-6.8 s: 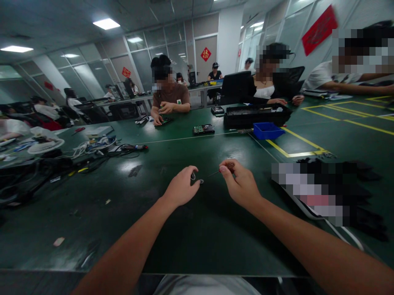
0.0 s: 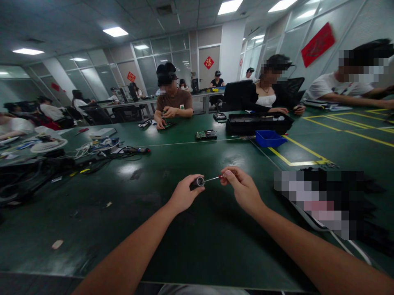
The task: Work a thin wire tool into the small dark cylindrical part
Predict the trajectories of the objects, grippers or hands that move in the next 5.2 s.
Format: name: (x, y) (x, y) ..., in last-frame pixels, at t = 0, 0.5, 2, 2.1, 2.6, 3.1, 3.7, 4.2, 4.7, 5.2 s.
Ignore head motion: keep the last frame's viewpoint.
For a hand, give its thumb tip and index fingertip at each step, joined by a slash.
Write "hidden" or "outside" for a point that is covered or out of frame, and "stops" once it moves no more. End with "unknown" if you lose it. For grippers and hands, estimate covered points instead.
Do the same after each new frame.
left hand: (203, 188)/(204, 177) (203, 189)/(205, 178) (202, 190)/(205, 178) (202, 189)/(205, 178) (201, 189)/(203, 178) (201, 191)/(205, 179) (203, 195)/(207, 184) (202, 193)/(205, 183) (196, 181)/(196, 171) (204, 189)/(206, 185)
right hand: (225, 171)/(221, 173) (225, 171)/(221, 173) (222, 177)/(216, 178) (222, 176)/(219, 173) (228, 167)/(225, 171) (224, 174)/(220, 176) (218, 181)/(215, 182) (218, 181)/(215, 182) (219, 178)/(217, 178) (221, 177)/(218, 176)

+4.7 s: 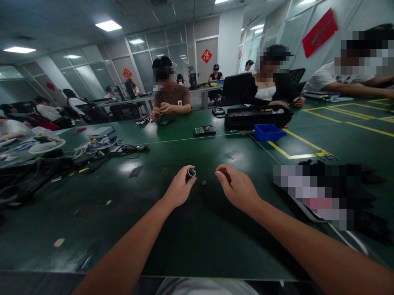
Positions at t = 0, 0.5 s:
small dark cylindrical part: (191, 174) (200, 182)
left hand: (194, 177)/(195, 167) (203, 185)/(204, 180)

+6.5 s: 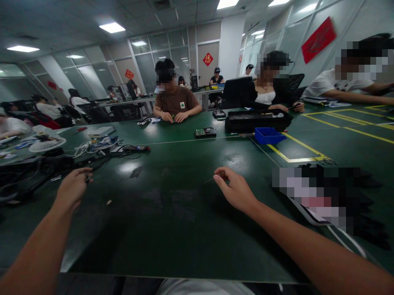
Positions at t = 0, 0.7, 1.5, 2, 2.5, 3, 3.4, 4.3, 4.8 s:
thin screwdriver with red handle: (215, 178) (220, 180) (220, 173) (219, 174) (217, 178) (218, 178) (218, 178) (221, 172) (217, 176)
small dark cylindrical part: (87, 178) (198, 179) (197, 181) stops
left hand: (90, 178)/(93, 172) (199, 184)/(203, 175) stops
right hand: (215, 176)/(213, 174) (220, 174)/(220, 178) (225, 169)/(222, 169) (224, 171)/(221, 169) (217, 176)/(221, 179) (221, 173)/(217, 174) (223, 173)/(216, 171) (227, 163)/(224, 168) (220, 173)/(217, 173)

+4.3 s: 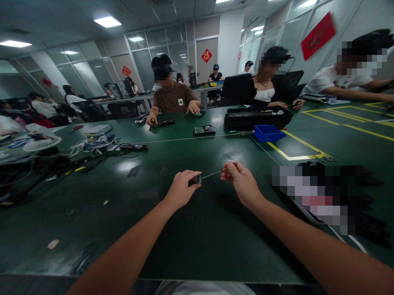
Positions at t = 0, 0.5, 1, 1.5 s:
right hand: (227, 162)/(224, 166) (219, 172)/(216, 172) stops

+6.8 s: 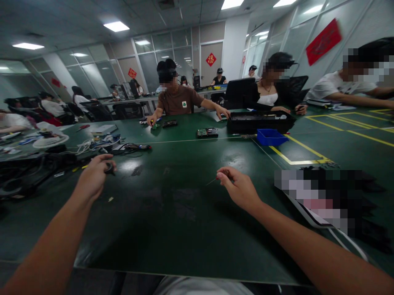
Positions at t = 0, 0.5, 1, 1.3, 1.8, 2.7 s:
small dark cylindrical part: (109, 168) (191, 172) (195, 179) (195, 179) (197, 179) (200, 180)
left hand: (111, 167)/(114, 157) (193, 176)/(195, 165) (198, 183)/(202, 174) (199, 183)/(202, 175) (201, 184)/(204, 174) (202, 184)/(206, 174)
right hand: (218, 174)/(216, 175) (220, 174)/(218, 178) (222, 171)/(218, 169) (221, 172)/(218, 170) (220, 173)/(219, 176) (224, 167)/(223, 169)

